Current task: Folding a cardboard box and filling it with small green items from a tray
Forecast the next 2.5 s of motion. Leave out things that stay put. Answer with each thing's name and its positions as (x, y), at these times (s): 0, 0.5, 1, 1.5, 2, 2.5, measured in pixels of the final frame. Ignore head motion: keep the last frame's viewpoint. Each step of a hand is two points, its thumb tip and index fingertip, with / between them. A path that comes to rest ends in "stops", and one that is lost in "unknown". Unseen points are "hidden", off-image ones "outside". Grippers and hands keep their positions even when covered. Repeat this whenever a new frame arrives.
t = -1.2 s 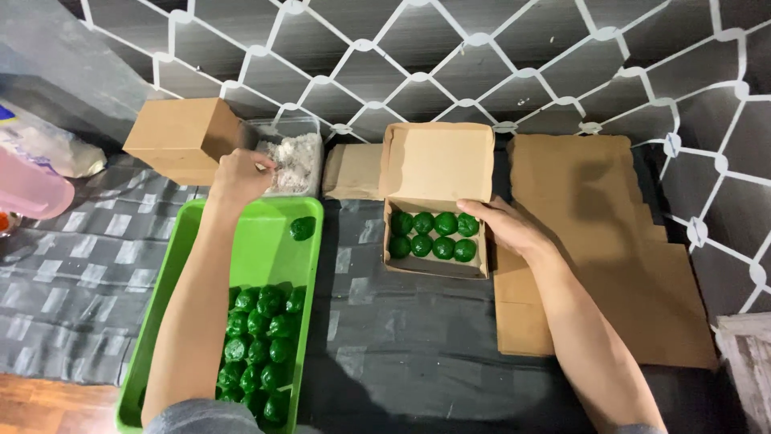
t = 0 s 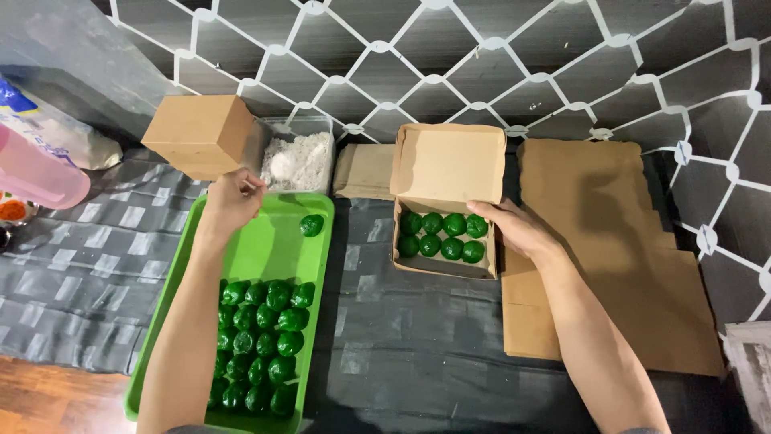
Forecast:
clear plastic spoon with grated coconut: (278, 169) (275, 164) (275, 165) (277, 169) (287, 164) (348, 179)
left hand: (260, 193)/(266, 188) (255, 189)/(260, 184) (256, 190)/(261, 185) (258, 193)/(263, 191) (266, 191)/(271, 184) (314, 206)/(321, 208)
right hand: (453, 191)/(479, 191) (447, 193)/(472, 193) (454, 195)/(473, 195) (447, 195)/(465, 195) (450, 192)/(469, 193) (468, 204)/(461, 197)

